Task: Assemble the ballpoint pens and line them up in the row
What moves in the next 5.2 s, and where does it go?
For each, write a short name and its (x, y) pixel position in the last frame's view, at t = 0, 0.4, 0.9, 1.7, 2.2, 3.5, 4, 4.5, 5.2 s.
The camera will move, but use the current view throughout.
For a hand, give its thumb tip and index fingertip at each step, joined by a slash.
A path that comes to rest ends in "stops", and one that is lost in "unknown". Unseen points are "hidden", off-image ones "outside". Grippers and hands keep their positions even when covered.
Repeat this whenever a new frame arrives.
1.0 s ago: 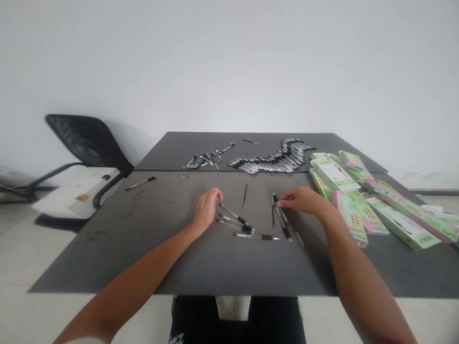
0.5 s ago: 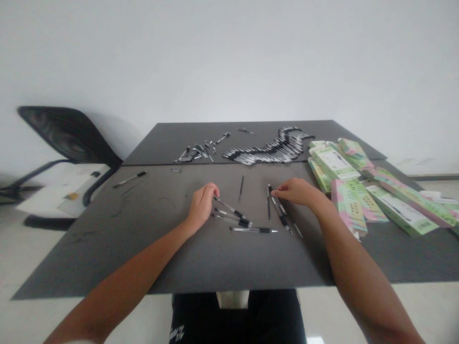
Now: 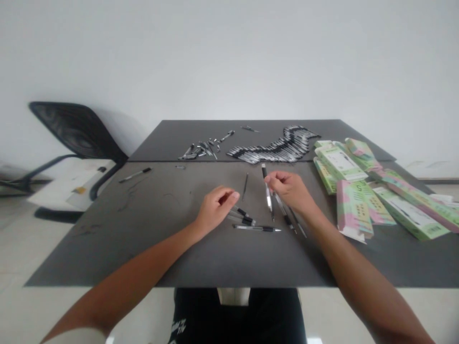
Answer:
clear pen barrel with black grip: (267, 188) (242, 201) (236, 194) (236, 197) (237, 197) (245, 211) (247, 210) (240, 204) (221, 184)
thin black ink refill: (299, 225) (299, 225) (299, 225) (298, 223) (288, 191) (304, 175) (286, 181) hidden hidden
left hand: (237, 195)/(236, 201) (245, 206)/(249, 209) (238, 198)/(243, 200) (240, 200)/(244, 205) (240, 201)/(244, 204) (248, 215)/(249, 221) (247, 214)/(252, 213) (244, 208)/(248, 208) (224, 187)/(228, 181)
right hand: (266, 175)/(268, 188) (246, 196)/(245, 196) (291, 211)/(299, 215) (290, 208)/(300, 216) (288, 180)/(290, 187) (304, 172)/(303, 177) (282, 182)/(288, 190) (294, 166)/(294, 169) (277, 185)/(277, 187)

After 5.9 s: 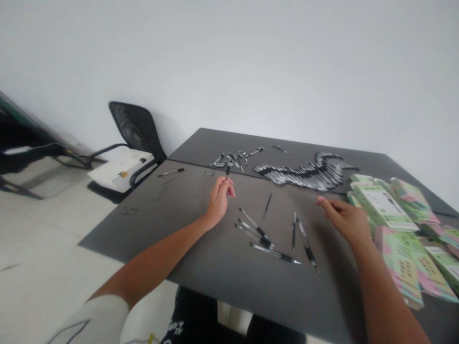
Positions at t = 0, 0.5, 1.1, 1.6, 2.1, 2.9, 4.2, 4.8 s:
clear pen barrel with black grip: (227, 180) (211, 175) hidden hidden (225, 174) (246, 201) (252, 211) (253, 212)
silver cone pen tip: hidden hidden hidden hidden hidden (281, 195) (278, 200) (274, 202)
left hand: (227, 179)/(232, 185) (220, 172)/(220, 172) (216, 172)/(221, 182) (217, 172)/(220, 182) (224, 175)/(226, 186) (245, 201)/(242, 210) (254, 210)/(250, 219) (255, 212)/(250, 220)
right hand: (318, 200)/(319, 206) (317, 193)/(321, 190) (250, 161)/(251, 160) (247, 161)/(248, 159) (262, 155)/(261, 156) (284, 194)/(281, 194) (277, 201)/(277, 195) (274, 204)/(272, 197)

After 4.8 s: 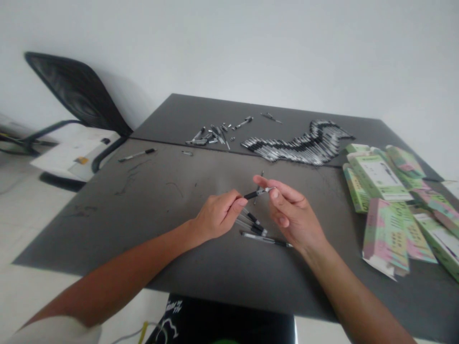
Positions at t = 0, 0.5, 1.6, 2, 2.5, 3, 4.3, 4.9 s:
clear pen barrel with black grip: (242, 200) (243, 200) (247, 207) (248, 209) (249, 209) (246, 207) (234, 189) (222, 175)
silver cone pen tip: (270, 189) (266, 191) (265, 191) (267, 195) (270, 201) (262, 191) (244, 169) (226, 154)
left hand: (245, 201)/(240, 209) (245, 202)/(241, 210) (249, 209)/(243, 223) (248, 212)/(245, 224) (251, 215)/(250, 225) (245, 209)/(240, 225) (234, 188)/(240, 197) (222, 173)/(225, 186)
right hand: (270, 191)/(266, 182) (262, 192)/(260, 188) (260, 198)/(258, 187) (259, 200)/(257, 192) (258, 201)/(252, 200) (260, 196)/(251, 189) (309, 167)/(308, 168) (308, 171)/(311, 168)

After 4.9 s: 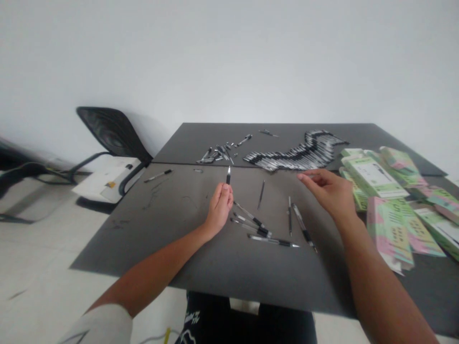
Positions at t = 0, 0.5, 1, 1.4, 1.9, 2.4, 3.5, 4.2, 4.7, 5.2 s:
clear pen barrel with black grip: (227, 186) (222, 182) (221, 179) (221, 178) (222, 176) (223, 179) (249, 205) (252, 209) stops
silver cone pen tip: (229, 169) (226, 166) (224, 165) (223, 165) (225, 164) (227, 166) (259, 195) (263, 200) stops
right hand: (300, 177)/(304, 175) (302, 178)/(304, 182) (275, 174)/(276, 170) (237, 156)/(238, 153) (238, 156)/(241, 152) (248, 148)/(247, 148) (270, 192)/(268, 189) (267, 196)/(265, 192) stops

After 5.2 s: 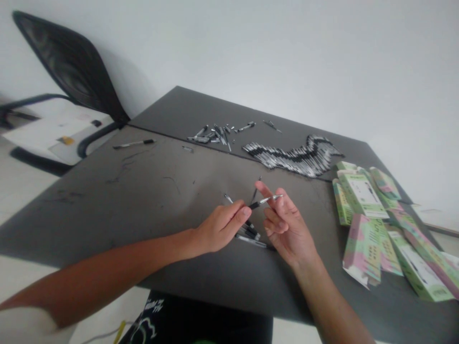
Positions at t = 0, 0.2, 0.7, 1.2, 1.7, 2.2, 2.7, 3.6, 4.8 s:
clear pen barrel with black grip: (249, 208) (247, 208) (235, 186) (227, 176) (227, 176) (227, 176) (231, 181) (231, 180) (241, 196)
silver cone pen tip: (265, 200) (264, 197) (245, 171) (235, 161) (234, 160) (235, 161) (241, 166) (243, 169) (258, 190)
silver cone pen tip: (278, 197) (291, 188) (298, 204) stops
left hand: (249, 210)/(238, 224) (248, 207)/(237, 222) (235, 185)/(229, 203) (230, 173)/(224, 191) (230, 174)/(224, 191) (230, 174)/(225, 191) (231, 178)/(227, 196) (231, 182)/(229, 192) (241, 197)/(231, 210)
right hand: (276, 200)/(276, 193) (289, 190)/(287, 185) (297, 203)/(296, 199) (295, 207)/(294, 200) (296, 205)/(296, 200) (297, 203)/(296, 199) (300, 194)/(301, 190) (204, 144)/(205, 142) (270, 192)/(267, 185)

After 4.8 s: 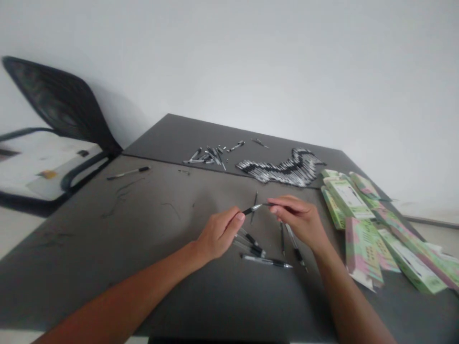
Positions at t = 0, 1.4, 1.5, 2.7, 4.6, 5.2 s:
clear pen barrel with black grip: (242, 215) (244, 221) (244, 221) (244, 217) (314, 155) (327, 153)
clear pen cap with black clip: (271, 204) (270, 216) (269, 215) (264, 208) hidden hidden
left hand: (242, 215)/(234, 230) (249, 223)/(248, 227) (249, 224)/(249, 225) (248, 222)/(246, 230) unknown
right hand: (269, 208)/(265, 201) (269, 216)/(261, 211) (268, 215)/(259, 211) (286, 210)/(264, 188) (316, 153)/(318, 151) (359, 129)/(371, 116)

